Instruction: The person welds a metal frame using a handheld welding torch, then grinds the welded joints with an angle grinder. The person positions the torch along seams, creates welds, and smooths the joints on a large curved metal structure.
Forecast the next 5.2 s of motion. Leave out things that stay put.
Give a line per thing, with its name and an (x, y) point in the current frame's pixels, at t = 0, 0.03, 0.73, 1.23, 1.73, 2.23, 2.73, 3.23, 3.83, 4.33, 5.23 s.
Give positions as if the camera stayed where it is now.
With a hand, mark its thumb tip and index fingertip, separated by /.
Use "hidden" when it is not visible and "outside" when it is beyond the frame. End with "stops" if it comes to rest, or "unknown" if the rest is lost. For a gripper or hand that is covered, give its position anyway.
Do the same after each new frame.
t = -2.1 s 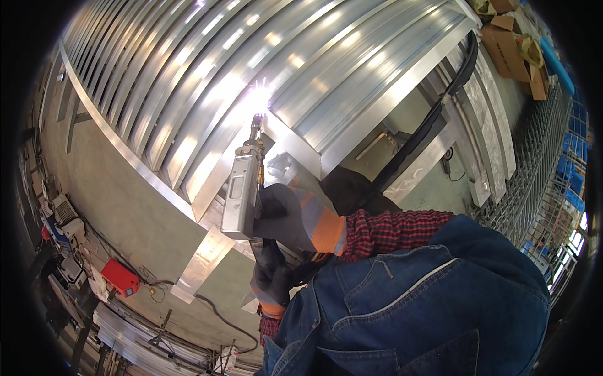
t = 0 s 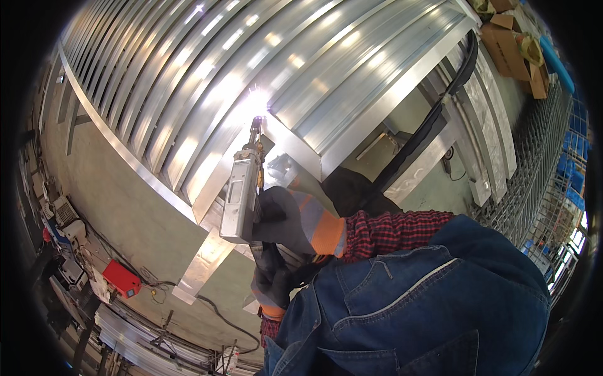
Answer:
silver handheld welding torch with black cable: (244, 194) (244, 194) (240, 202) (244, 188) hidden (464, 84) (351, 77) (337, 71) (329, 77) (328, 80) (342, 81)
left hand: (281, 269)/(268, 252) (281, 269)/(268, 252) (279, 276)/(266, 255) (305, 296)/(299, 275) (380, 293)/(376, 273) (188, 186)/(178, 182) (190, 155)/(173, 155) stops
right hand: (248, 230)/(255, 227) (248, 231)/(255, 228) (248, 247)/(251, 225) (237, 262)/(237, 211) unknown

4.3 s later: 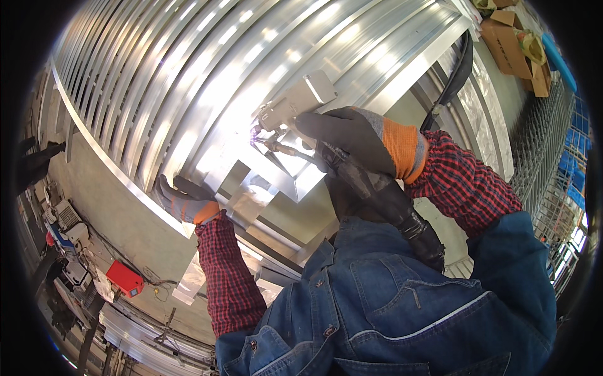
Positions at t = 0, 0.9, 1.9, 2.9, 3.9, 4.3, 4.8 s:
silver handheld welding torch with black cable: (294, 108) (306, 111) (314, 122) (292, 123) (300, 123) (305, 126) (313, 130)
right hand: (300, 118)/(305, 154) (313, 123)/(315, 148) (330, 146)/(321, 156) (300, 143)/(310, 160) (306, 142)/(316, 163) (319, 148)/(324, 170) (327, 154)/(337, 172)

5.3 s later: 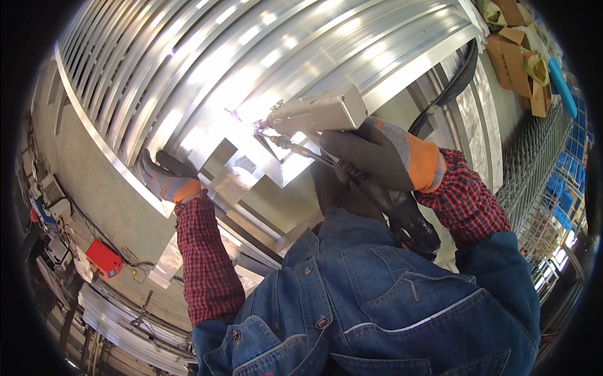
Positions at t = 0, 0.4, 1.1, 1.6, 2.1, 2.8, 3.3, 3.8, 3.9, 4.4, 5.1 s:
silver handheld welding torch with black cable: (313, 116) (328, 126) (319, 132) (319, 133) (320, 133) (328, 137) (334, 140) (340, 143) (340, 143) (331, 126) (318, 126)
right hand: (327, 145)/(327, 159) (349, 155)/(343, 162) (335, 158)/(331, 160) (329, 156)/(333, 171) (330, 153)/(331, 172) (344, 157)/(341, 178) (349, 161)/(346, 178) (354, 163)/(351, 180) (355, 165)/(358, 187) (348, 155)/(337, 154) (331, 154)/(322, 150)

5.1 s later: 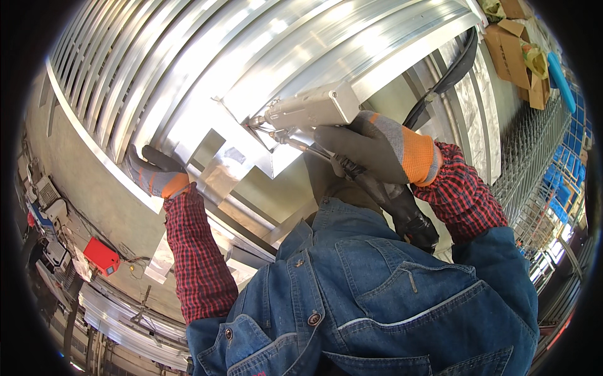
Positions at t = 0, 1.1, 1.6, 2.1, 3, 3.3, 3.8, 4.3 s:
silver handheld welding torch with black cable: (308, 113) (311, 113) (317, 116) (325, 119) (338, 123) (317, 111) (306, 110) (306, 110)
right hand: (322, 143)/(314, 139) (324, 140)/(315, 131) (330, 143)/(321, 143) (339, 148)/(325, 143) (359, 156)/(338, 150) (334, 146)/(320, 135) (320, 148)/(309, 134) (316, 137)/(310, 133)

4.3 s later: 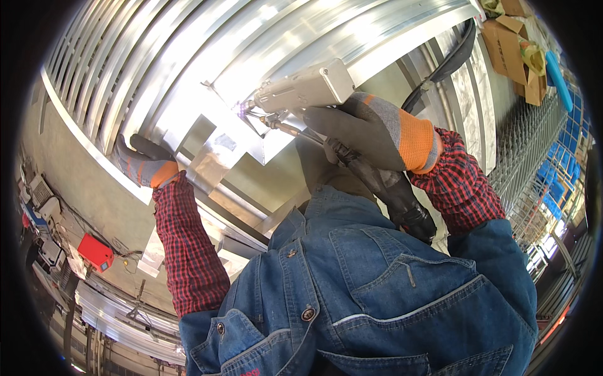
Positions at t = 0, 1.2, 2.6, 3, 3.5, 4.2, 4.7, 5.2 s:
silver handheld welding torch with black cable: (299, 93) (307, 97) (329, 111) (303, 95) (297, 97) (296, 97) (302, 98) (308, 103)
right hand: (309, 120)/(303, 117) (321, 127)/(310, 123) (348, 145)/(332, 135) (317, 128)/(307, 117) (308, 126)/(308, 119) (305, 125)/(310, 130) (314, 128)/(315, 131) (318, 130)/(315, 138)

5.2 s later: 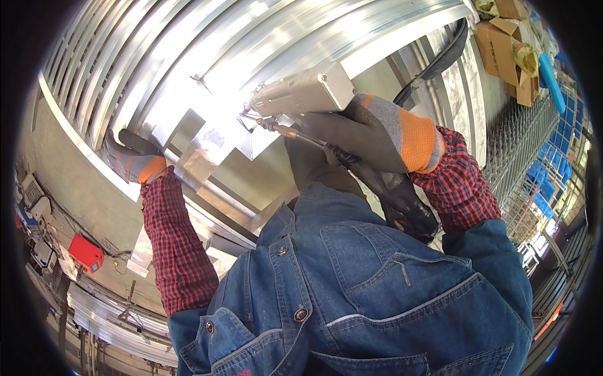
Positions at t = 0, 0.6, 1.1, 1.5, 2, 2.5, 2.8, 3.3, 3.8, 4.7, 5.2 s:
silver handheld welding torch with black cable: (298, 96) (307, 103) (312, 110) (314, 113) (311, 87) (294, 83) (293, 82) (294, 81) (296, 81) (299, 73) (298, 72)
right hand: (307, 122)/(304, 132) (322, 138)/(312, 130) (324, 140)/(327, 148) (327, 141)/(329, 155) (327, 119)/(313, 115) (304, 109)/(296, 115) (302, 105)/(295, 114) (302, 103)/(297, 115) (306, 102)/(293, 105) (313, 92)/(295, 100) (313, 87)/(296, 101)

